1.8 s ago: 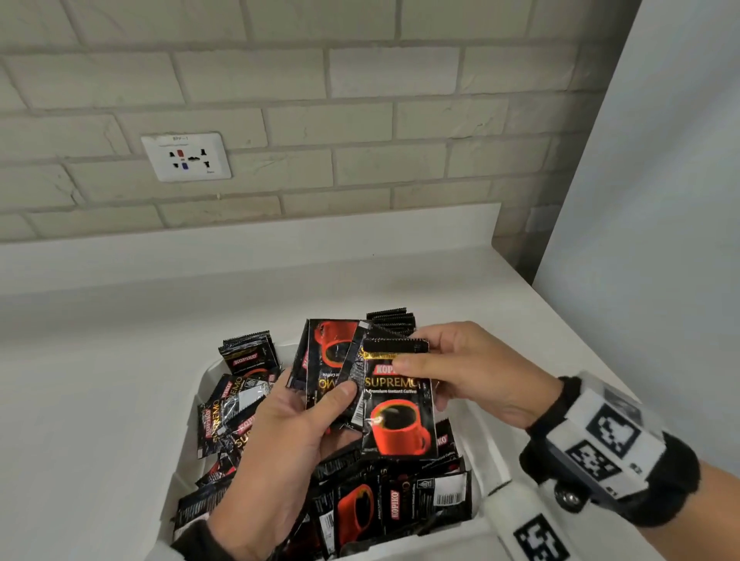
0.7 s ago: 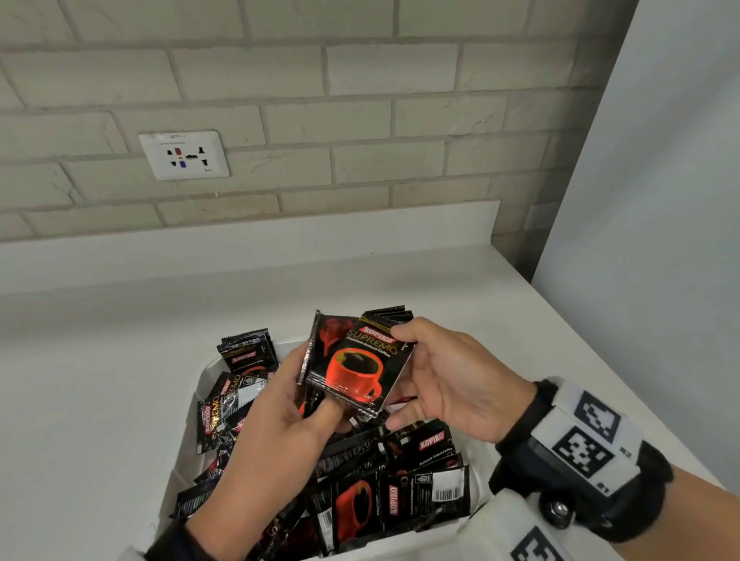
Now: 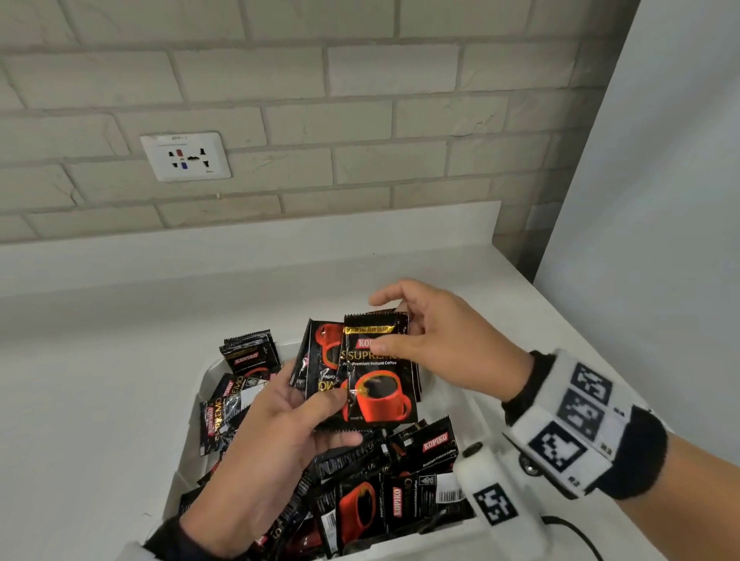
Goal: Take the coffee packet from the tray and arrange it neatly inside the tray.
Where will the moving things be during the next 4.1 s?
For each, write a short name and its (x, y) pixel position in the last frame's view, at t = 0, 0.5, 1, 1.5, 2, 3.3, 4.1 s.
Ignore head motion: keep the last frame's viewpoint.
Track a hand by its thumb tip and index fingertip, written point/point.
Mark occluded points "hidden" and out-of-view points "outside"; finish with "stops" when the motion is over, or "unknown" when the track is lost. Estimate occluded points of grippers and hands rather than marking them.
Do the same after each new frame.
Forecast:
bunch of black coffee packets: (325, 368) (303, 355) (242, 342) (250, 341) (258, 345) (326, 345) (342, 333)
black coffee packet with red cup: (380, 372) (376, 337) (406, 368) (409, 367) (403, 365) hidden hidden
left hand: (348, 394)/(338, 388) (299, 355)/(313, 338) (232, 343)/(243, 327) (240, 343)/(252, 327) (250, 349)/(267, 330) (338, 371)/(329, 338) (345, 375)/(343, 339)
right hand: (361, 340)/(359, 305) (383, 316)/(398, 304) (394, 354)/(386, 342) (398, 346)/(419, 340) (388, 342)/(398, 328) (353, 385)/(371, 379) (381, 357)/(382, 350)

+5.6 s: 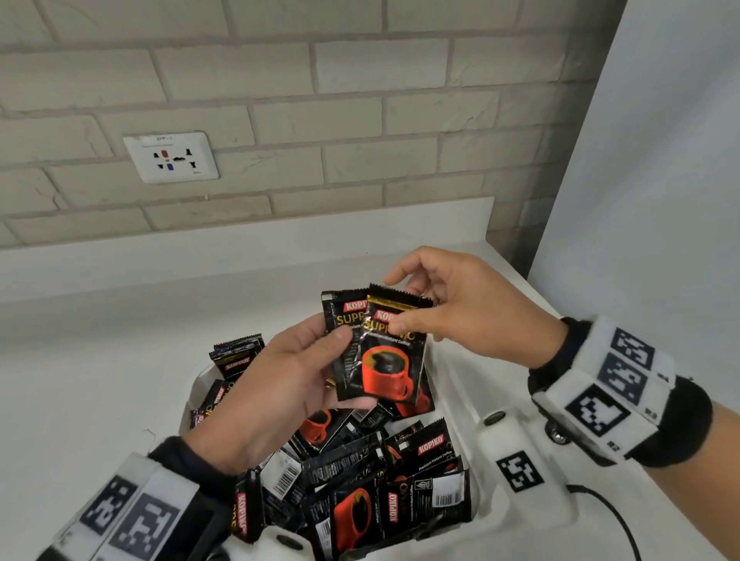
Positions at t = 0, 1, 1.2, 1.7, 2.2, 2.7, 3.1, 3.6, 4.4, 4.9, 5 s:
bunch of black coffee packets: (376, 345) (366, 365) (365, 363) (363, 370) (390, 325) (392, 359) (389, 347) (396, 353) (400, 356) (394, 354) (394, 354)
black coffee packet with red cup: (416, 396) (416, 396) (416, 396) (416, 396) (416, 396) (416, 396) (416, 396) (416, 396) (401, 371) (397, 371) (393, 371)
left hand: (355, 337)/(380, 321) (353, 328)/(387, 343) (353, 331)/(379, 340) (365, 355)/(370, 337) (355, 319)/(346, 294) (389, 352)/(374, 289) (377, 358)/(377, 292) (403, 382)/(394, 288) (401, 387)/(396, 293) (392, 348)/(388, 304) (375, 374)/(376, 354)
right hand: (381, 326)/(382, 282) (371, 350)/(380, 330) (361, 343)/(374, 326) (352, 344)/(373, 320) (386, 314)/(371, 294) (401, 372)/(404, 354) (384, 347)/(394, 334) (379, 361)/(381, 327) (410, 412)/(420, 412) (402, 394)/(387, 400) (398, 386)/(383, 392)

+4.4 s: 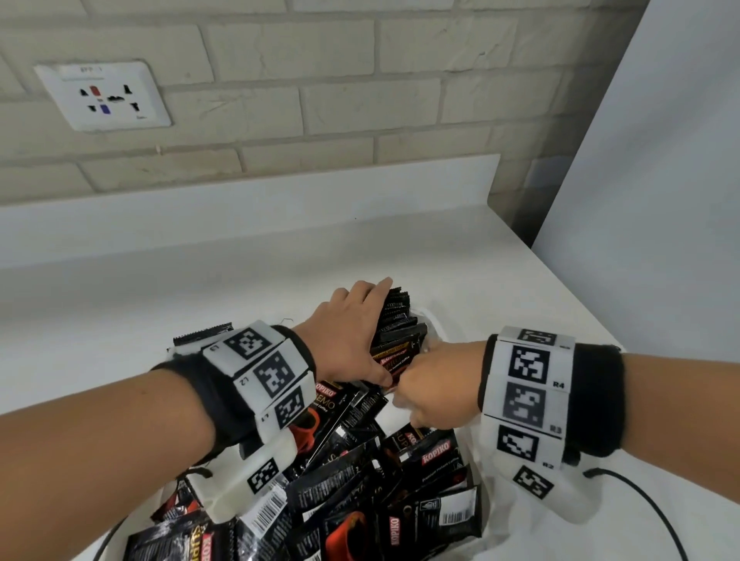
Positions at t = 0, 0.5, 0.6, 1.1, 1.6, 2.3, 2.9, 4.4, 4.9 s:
black coffee packet with red cup: (399, 364) (395, 368) (391, 368) (390, 366) (394, 376) (400, 395) stops
thick bunch of black coffee packets: hidden hidden hidden hidden hidden (379, 498) (360, 498) (330, 417) (303, 411)
left hand: (398, 382)/(392, 270) (391, 342)/(384, 287) (370, 373)/(370, 346) (377, 435)/(377, 397) (383, 390)/(393, 382) (352, 482)/(391, 425) (360, 512)/(345, 400) (352, 401)/(327, 356) (334, 401)/(318, 360)
right hand: (410, 410)/(420, 407) (401, 393)/(383, 396) (397, 383)/(378, 387) (394, 386)/(374, 381) (396, 401)/(386, 408) (418, 529)/(391, 470) (396, 509)/(387, 465) (340, 460)/(356, 375) (383, 461)/(389, 358)

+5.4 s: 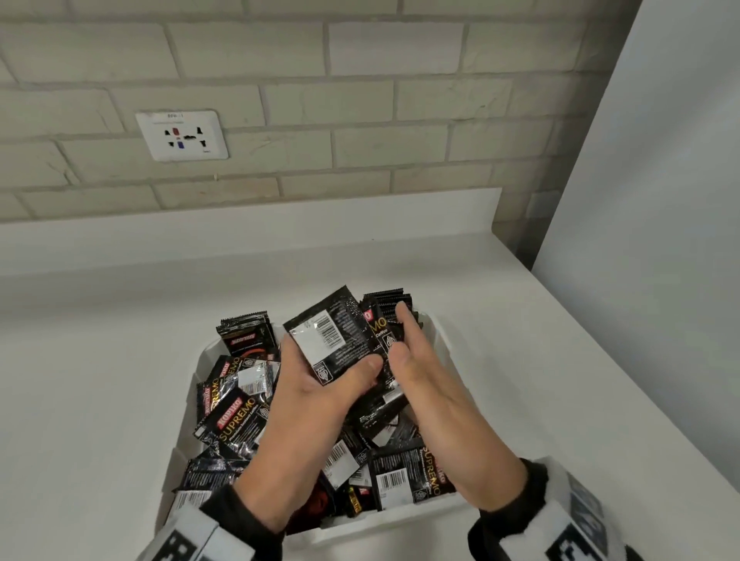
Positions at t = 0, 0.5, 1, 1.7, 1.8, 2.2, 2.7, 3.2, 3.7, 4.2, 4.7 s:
thick bunch of black coffee packets: (343, 350) (339, 357) (346, 373) (337, 360) (340, 365) (339, 370) (330, 379) (306, 368) (300, 370) (297, 371) (269, 366)
black coffee packet with red cup: hidden hidden hidden (360, 357) (366, 361) (369, 372) (433, 351) (448, 321) (419, 338) (404, 356) (403, 354)
few black Kopiko coffee packets: hidden hidden hidden hidden hidden hidden (356, 386) (329, 373) (324, 376) (319, 377) (292, 375)
left hand: (381, 360)/(348, 315) (393, 391)/(357, 326) (360, 379)/(392, 336) (400, 404)/(382, 352) (401, 422)/(383, 356) (393, 432)/(384, 366) (358, 417)/(356, 361) (330, 399)/(332, 353) (323, 406)/(320, 358) (320, 407)/(320, 356) (307, 408)/(298, 348)

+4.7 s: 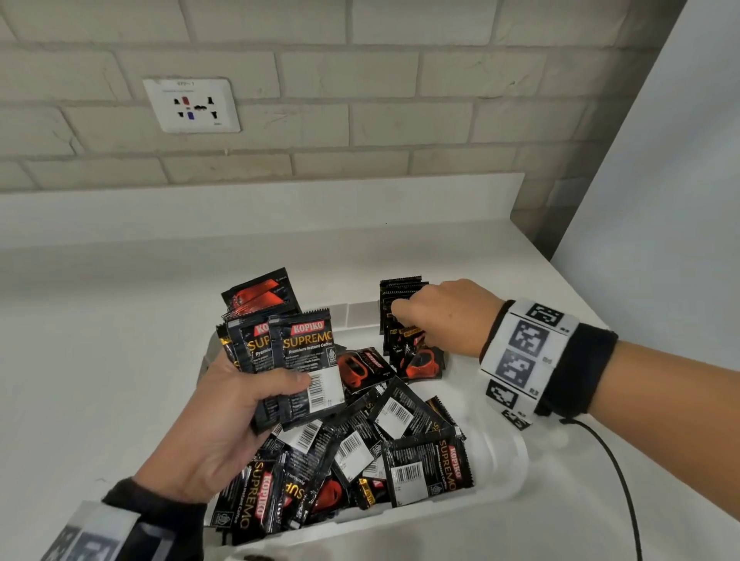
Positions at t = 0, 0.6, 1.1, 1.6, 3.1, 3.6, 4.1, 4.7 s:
thick bunch of black coffee packets: (286, 354) (293, 358) (291, 358) (290, 358) (351, 364) (334, 360) (338, 355) (334, 352)
black coffee packet with red cup: (421, 345) (427, 359) (460, 323) (435, 332) hidden hidden (423, 338) hidden
few black Kopiko coffee packets: (310, 364) (318, 370) (316, 370) (314, 370) (379, 372) (417, 351) (391, 388) (436, 323)
left hand: (327, 401)/(314, 335) (341, 416)/(328, 352) unknown
right hand: (430, 310)/(404, 313) (407, 379)/(404, 351) (438, 318)/(443, 316) (410, 342)/(404, 326) (378, 364)/(395, 354) (418, 358)/(403, 342) (379, 384)/(393, 382) (427, 325)/(447, 338)

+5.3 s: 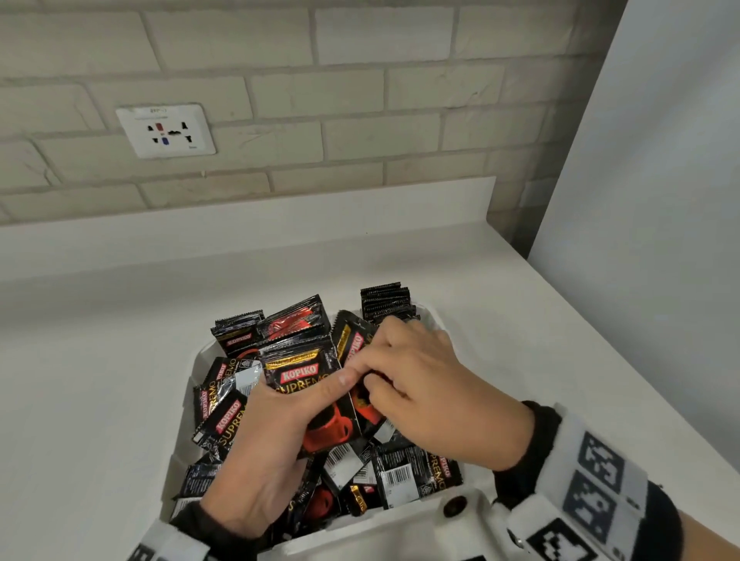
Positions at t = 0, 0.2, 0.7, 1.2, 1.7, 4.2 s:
thick bunch of black coffee packets: (306, 376) (299, 373) (300, 374) (312, 379) (279, 366) hidden
few black Kopiko coffee packets: (361, 364) (364, 362) (378, 371) (388, 394) (408, 352) (419, 371)
left hand: (371, 389)/(359, 368) (350, 387)/(345, 347) (353, 376)/(341, 343) (359, 393)/(344, 357) (323, 378)/(327, 351) unknown
right hand: (357, 360)/(329, 373) (357, 361)/(344, 374) (349, 346)/(334, 300) (354, 378)/(335, 335) (403, 340)/(400, 326) unknown

